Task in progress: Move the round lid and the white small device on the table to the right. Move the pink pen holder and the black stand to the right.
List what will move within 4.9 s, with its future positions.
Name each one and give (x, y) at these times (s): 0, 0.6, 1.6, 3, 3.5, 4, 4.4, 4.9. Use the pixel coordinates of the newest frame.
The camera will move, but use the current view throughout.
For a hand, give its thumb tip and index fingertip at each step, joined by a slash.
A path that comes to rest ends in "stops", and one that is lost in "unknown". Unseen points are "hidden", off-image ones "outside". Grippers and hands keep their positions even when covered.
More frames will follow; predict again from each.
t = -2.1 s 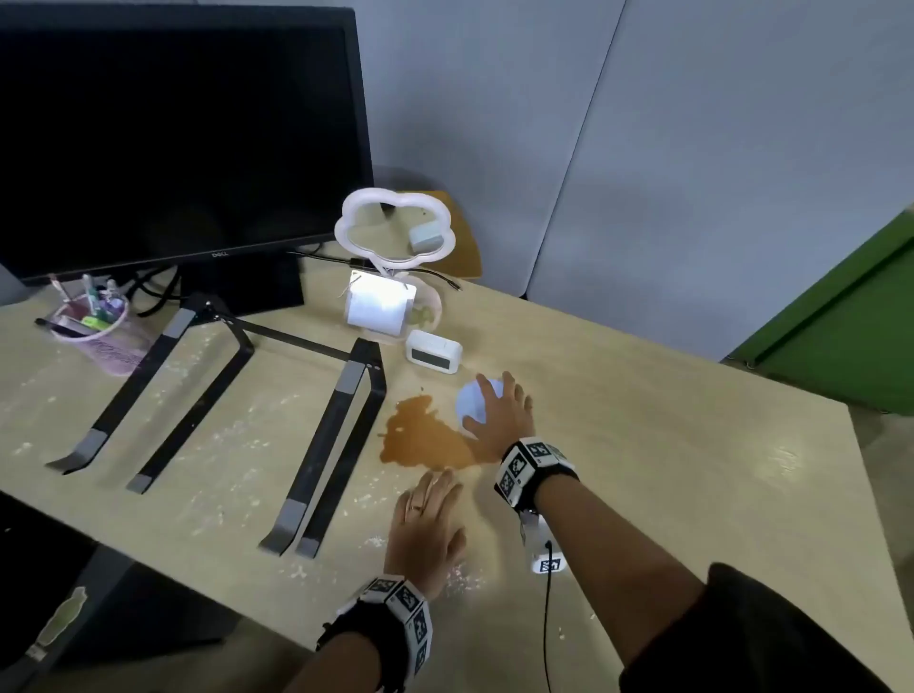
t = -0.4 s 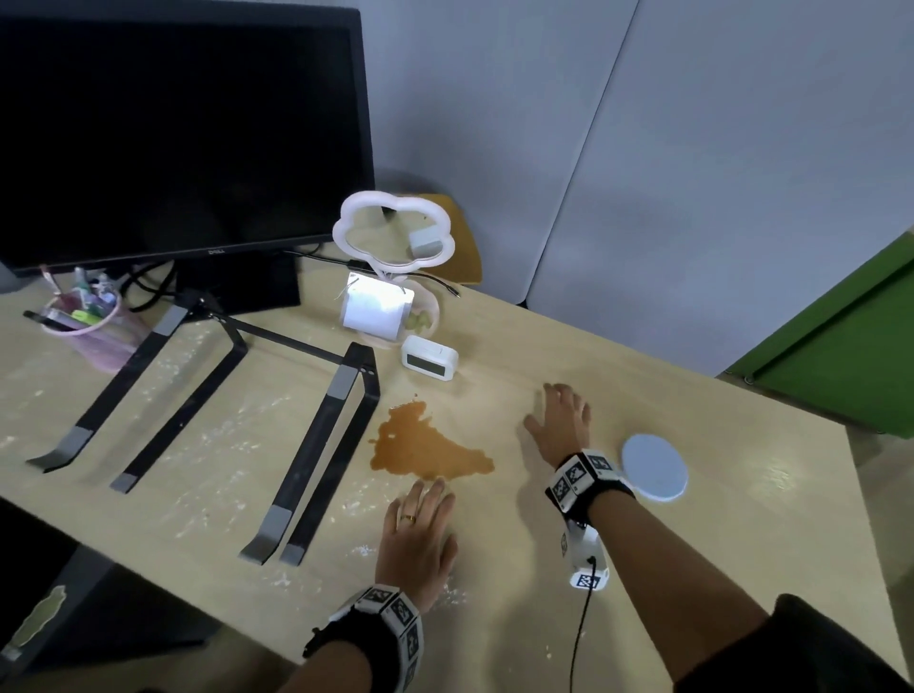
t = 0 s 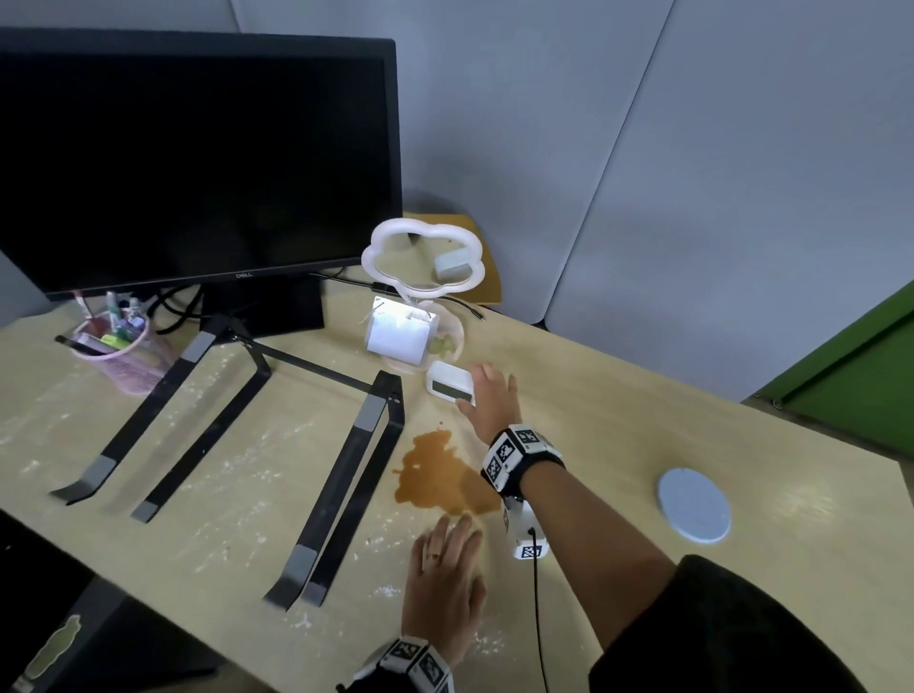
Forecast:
small white digital clock: (451, 383) (532, 380) (623, 423) stops
cloud-shaped mirror with tray base: (421, 293) (421, 293) (421, 293) (501, 314) (556, 326) (567, 331) stops
small white card: (400, 330) (400, 330) (400, 330) (400, 330) (400, 330) (400, 330) (400, 330) (443, 353)
left hand: (486, 603)/(482, 557) (484, 574)/(481, 526) (489, 544)/(483, 502) (481, 308)/(484, 313) (532, 306)/(526, 315) (546, 319)/(542, 323) (472, 341)/(477, 328) (458, 385)/(437, 382)
right hand: (461, 397)/(469, 366) (554, 393)/(552, 373) (560, 409)/(561, 385) (524, 439)/(544, 403) (535, 437)/(544, 401) (547, 446)/(546, 405) (536, 445)/(541, 406) (536, 442)/(540, 409)

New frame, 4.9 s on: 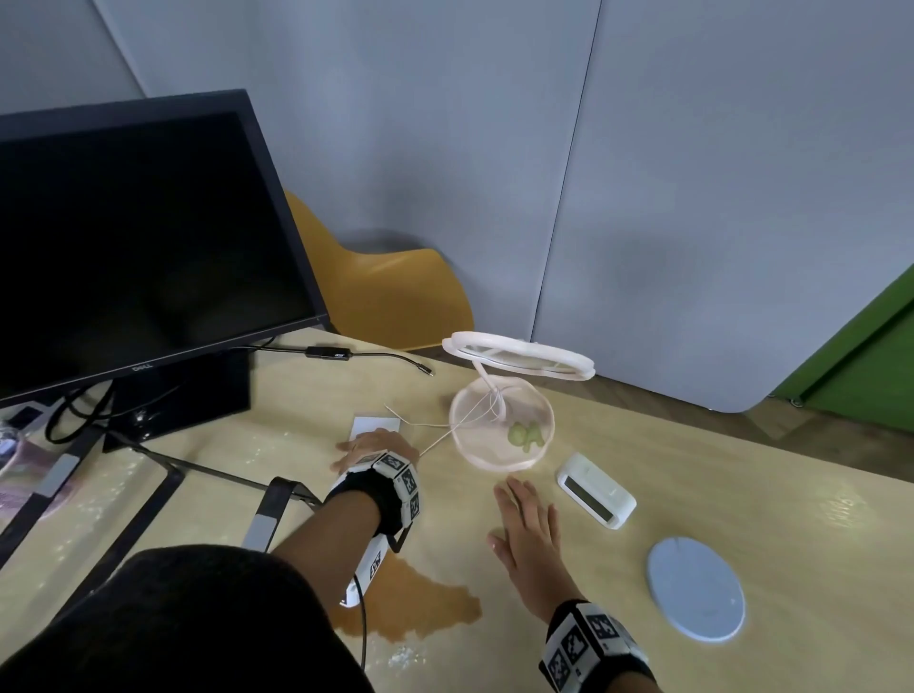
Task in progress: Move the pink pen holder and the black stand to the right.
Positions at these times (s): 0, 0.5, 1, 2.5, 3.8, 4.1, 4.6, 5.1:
small white card: (373, 432) (373, 430) (487, 427) (493, 418) stops
black metal laptop stand: hidden hidden hidden hidden (188, 565) (244, 575) (547, 682) outside
left hand: (410, 456)/(389, 452) (410, 430)/(420, 424) (464, 383)/(470, 377) (407, 425)/(420, 414) (21, 556)/(24, 524) (74, 561)/(71, 518) (396, 662)/(382, 600) outside/(519, 647)
right hand: (493, 527)/(497, 481) (496, 531)/(499, 480) (496, 530)/(499, 480) (487, 510)/(490, 482) (221, 603)/(274, 575) (298, 621)/(343, 603) outside outside

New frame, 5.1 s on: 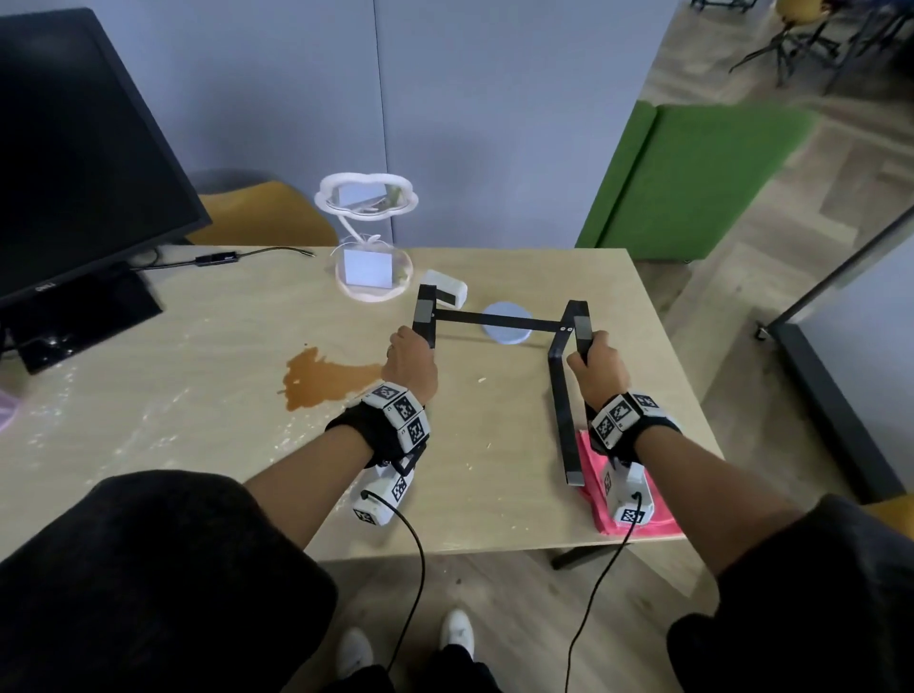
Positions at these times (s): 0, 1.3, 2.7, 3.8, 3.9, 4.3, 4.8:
pink mesh pen holder with pens: (6, 409) (6, 409) (26, 366) (358, 281) (372, 282) (390, 286) (383, 301)
left hand: (428, 352)/(408, 340) (153, 396)/(136, 387) (27, 352)/outside (262, 295)/(252, 271) (253, 303)/(248, 283) (229, 333)/(228, 316) (250, 402)/(247, 371)
right hand: (574, 351)/(590, 353) (297, 318)/(306, 293) (157, 370)/(167, 307) (321, 297)/(363, 268) (334, 294)/(378, 274) (352, 298)/(410, 281) (318, 365)/(351, 324)

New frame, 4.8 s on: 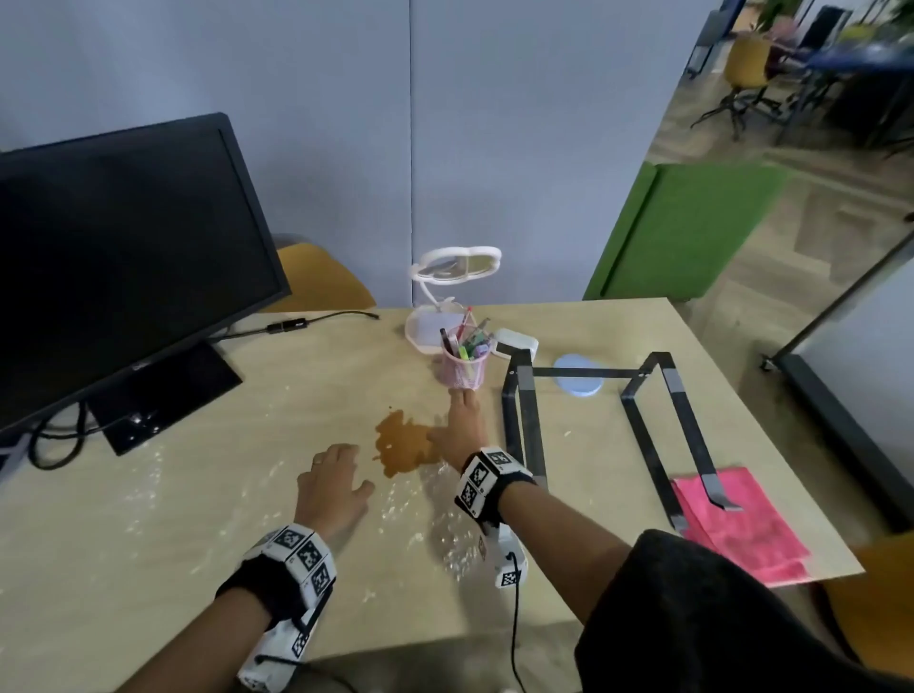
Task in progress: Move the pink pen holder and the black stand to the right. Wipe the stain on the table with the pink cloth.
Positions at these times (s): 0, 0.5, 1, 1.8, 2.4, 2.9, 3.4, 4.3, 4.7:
pink cloth: (740, 524) (740, 524) (736, 517) (738, 527) (585, 588) (493, 576) (515, 551) (501, 554) (504, 555)
left hand: (370, 476)/(359, 443) (503, 572)/(490, 526) (605, 606)/(595, 550) (613, 613)/(597, 564) (624, 616)/(595, 556) (498, 550)/(506, 535) (503, 535)/(521, 549) (323, 525)/(315, 483) (360, 564)/(345, 502)
right hand: (429, 432)/(453, 389) (533, 575)/(509, 536) (711, 566)/(731, 517) (726, 542)/(718, 530) (573, 541)/(602, 585) (476, 612)/(488, 528) (519, 555)/(515, 530) (464, 542)/(483, 509) (458, 540)/(490, 512)

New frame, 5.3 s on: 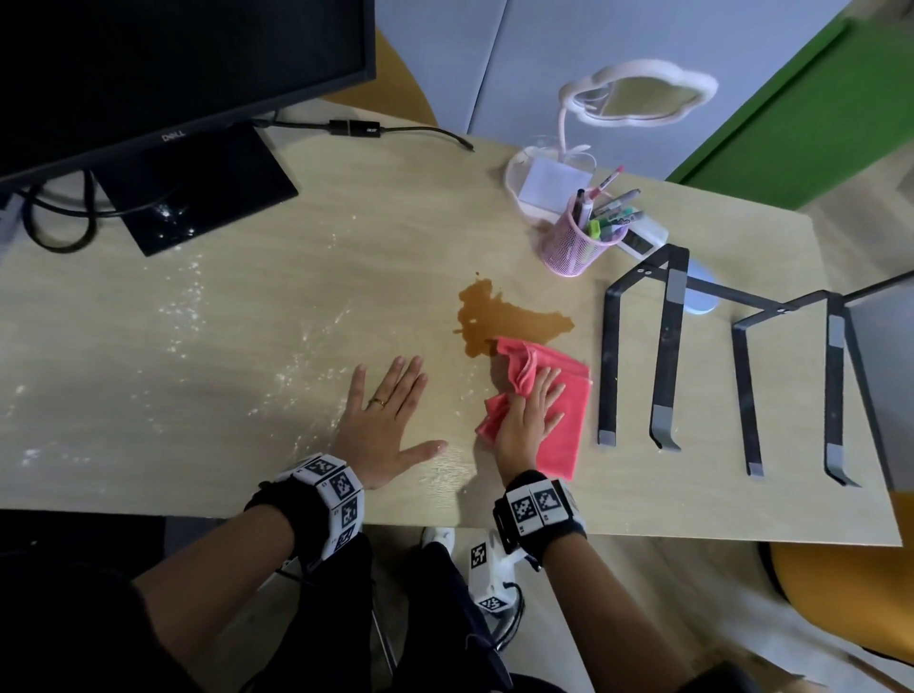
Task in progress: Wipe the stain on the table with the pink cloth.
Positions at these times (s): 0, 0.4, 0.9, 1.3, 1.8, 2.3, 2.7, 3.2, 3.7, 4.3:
pink cloth: (540, 404) (509, 401) (497, 397) (520, 376) (483, 411) (476, 466) (463, 462) (500, 408) (454, 422) (405, 426)
left hand: (446, 442)/(423, 371) (449, 443)/(426, 370) (446, 437)/(426, 369) (446, 437)/(426, 367) (448, 438)/(427, 364) (439, 426)/(422, 369) (426, 417)/(425, 369) (427, 418)/(424, 367) (425, 421)/(422, 369) (267, 455)/(216, 402)
right hand: (527, 390)/(549, 363) (490, 391)/(508, 359) (506, 391)/(490, 378) (529, 383)/(535, 345) (463, 418)/(452, 382) (450, 476)/(466, 425) (429, 451)/(468, 409) (513, 414)/(521, 372) (432, 447)/(430, 403) (372, 428)/(387, 383)

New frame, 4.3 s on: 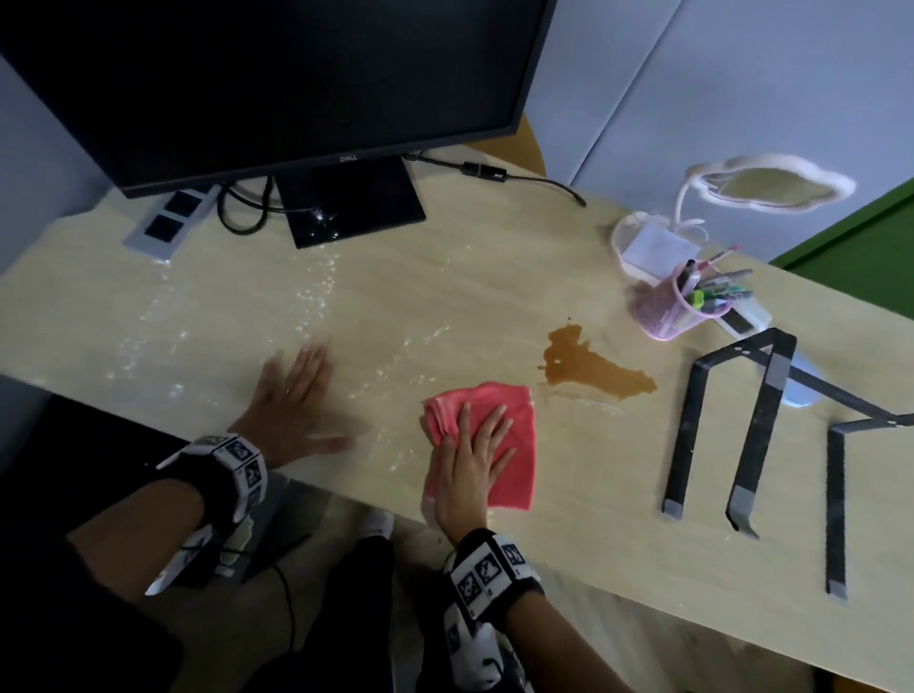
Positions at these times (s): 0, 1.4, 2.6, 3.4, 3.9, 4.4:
pink cloth: (481, 443) (414, 437) (543, 412) (458, 313) (404, 269) (322, 247)
left hand: (356, 438)/(319, 381) (339, 486)/(328, 350) (368, 489)/(356, 351) (281, 439)/(234, 313) (274, 426)/(220, 312) (273, 424)/(219, 308)
right hand: (455, 437)/(471, 400) (399, 479)/(375, 444) (553, 408)/(538, 387) (464, 304)/(458, 286) (376, 249)/(393, 235) (287, 244)/(287, 215)

